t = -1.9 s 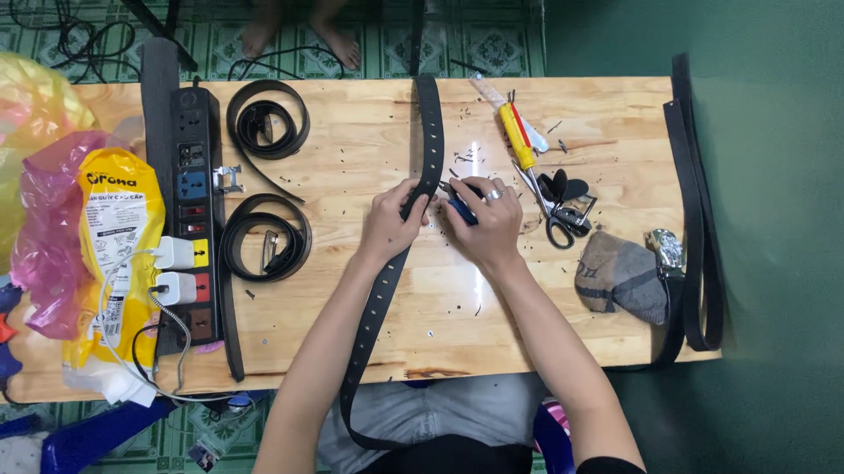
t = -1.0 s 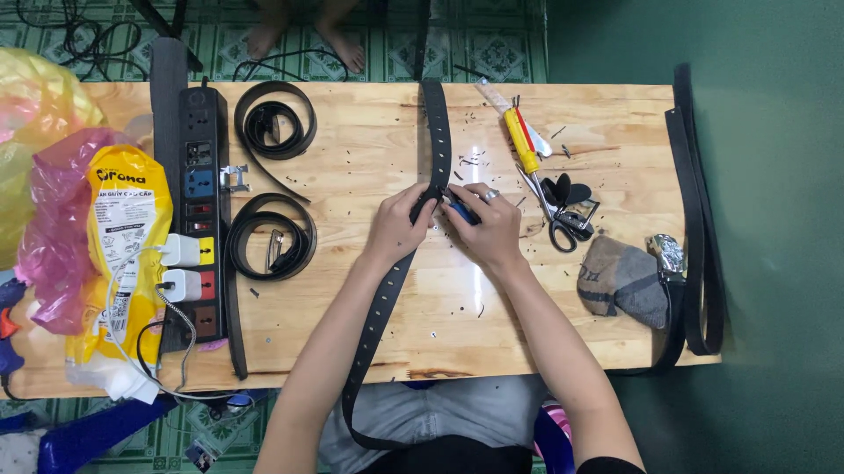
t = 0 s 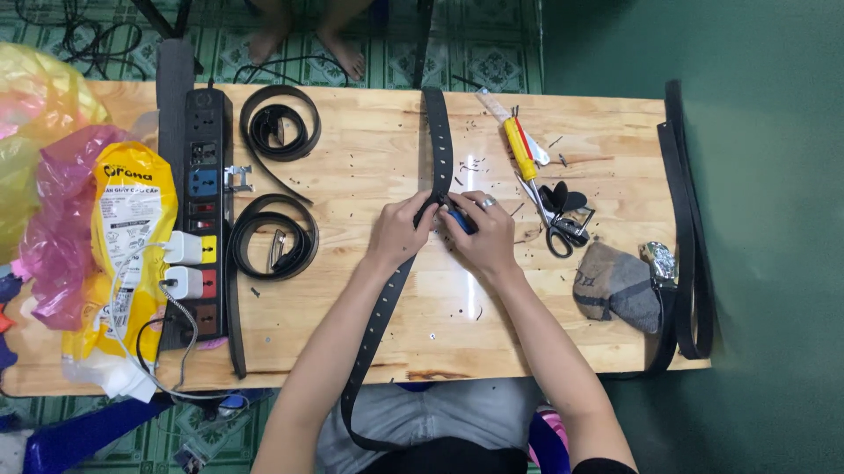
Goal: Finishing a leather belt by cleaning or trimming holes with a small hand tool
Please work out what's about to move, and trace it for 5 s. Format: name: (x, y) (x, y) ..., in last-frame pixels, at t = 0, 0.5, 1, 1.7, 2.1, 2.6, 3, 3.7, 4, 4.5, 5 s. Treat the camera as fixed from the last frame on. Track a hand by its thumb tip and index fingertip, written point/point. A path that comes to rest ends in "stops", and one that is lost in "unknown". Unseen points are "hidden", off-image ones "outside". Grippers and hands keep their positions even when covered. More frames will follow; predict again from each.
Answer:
left hand: (433, 207)/(439, 198) (429, 205)/(437, 194) (430, 204)/(436, 196) (429, 204)/(432, 197) (417, 187)/(430, 180) (427, 198)/(439, 195) (428, 198)/(439, 199) (427, 196)/(438, 192) (429, 199)/(441, 196) (426, 197)/(439, 192) (429, 203)/(431, 197)

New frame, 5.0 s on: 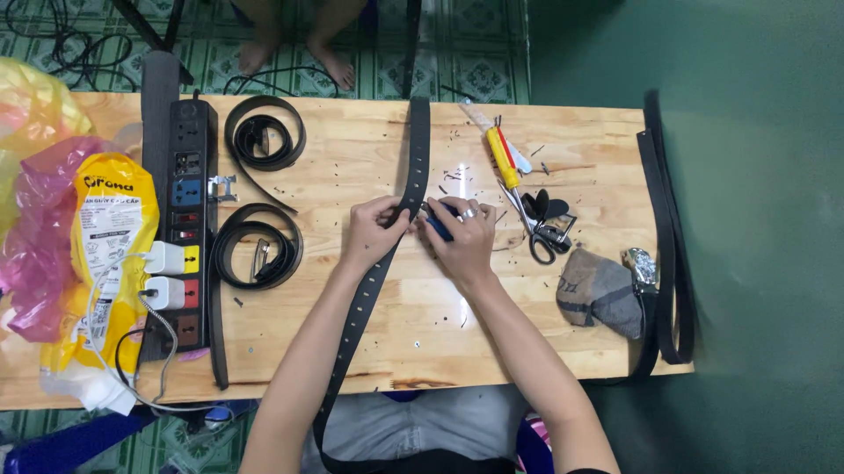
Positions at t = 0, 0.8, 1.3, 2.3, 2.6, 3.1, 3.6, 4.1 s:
black leather belt with punched holes: (402, 219) (402, 219) (410, 204) (395, 203) (397, 194) (392, 200) (397, 205) (398, 219)
small blue-handled cutters: (437, 224) (435, 222) (450, 213) (444, 214) (442, 216) (439, 217) (447, 217) (446, 218)
left hand: (412, 212)/(414, 205) (415, 212)/(420, 207) (405, 200)/(411, 188) (397, 203)/(394, 166) (395, 201)/(401, 172) (379, 194)/(386, 164) (412, 215)/(396, 188) (407, 209)/(391, 171)
right hand: (424, 216)/(427, 202) (425, 215)/(429, 202) (434, 206)/(445, 193) (429, 210)/(439, 196) (428, 213)/(435, 201) (427, 213)/(432, 200) (430, 210)/(436, 194) (429, 212)/(437, 194)

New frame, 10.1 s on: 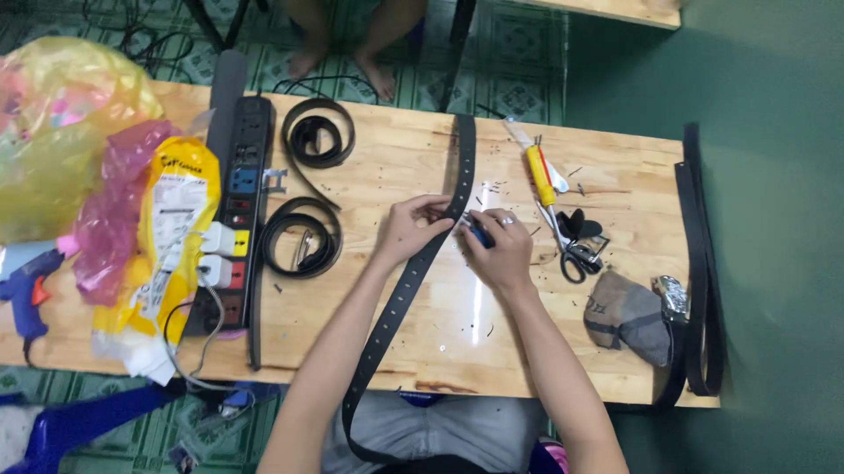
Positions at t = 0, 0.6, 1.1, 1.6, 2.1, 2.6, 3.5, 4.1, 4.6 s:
small blue-handled cutters: (477, 230) (475, 232) (482, 226) (482, 228) (480, 237) (489, 233) (492, 219) (499, 218) (515, 216)
right hand: (462, 226)/(470, 213) (459, 228)/(467, 215) (467, 220)/(476, 205) (465, 222)/(476, 209) (465, 237)/(467, 213) (478, 229)/(477, 210) (482, 215)/(491, 204) (492, 215)/(498, 216) (511, 209)/(515, 212)

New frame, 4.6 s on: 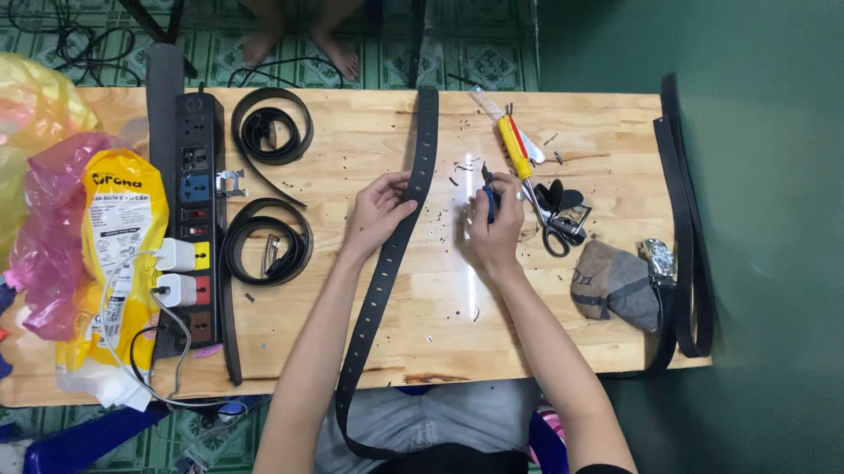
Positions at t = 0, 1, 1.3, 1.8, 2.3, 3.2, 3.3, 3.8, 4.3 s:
small blue-handled cutters: (489, 196) (477, 196) (484, 191) (492, 184) (498, 184) (479, 192) (489, 185) (506, 183) (493, 186)
right hand: (484, 190)/(489, 192) (470, 195)/(474, 211) (472, 192)/(472, 197) (471, 198)/(481, 166) (470, 200)/(490, 168) (463, 204)/(477, 170) (459, 203)/(472, 177) (476, 199)/(498, 164) (469, 205)/(478, 173)

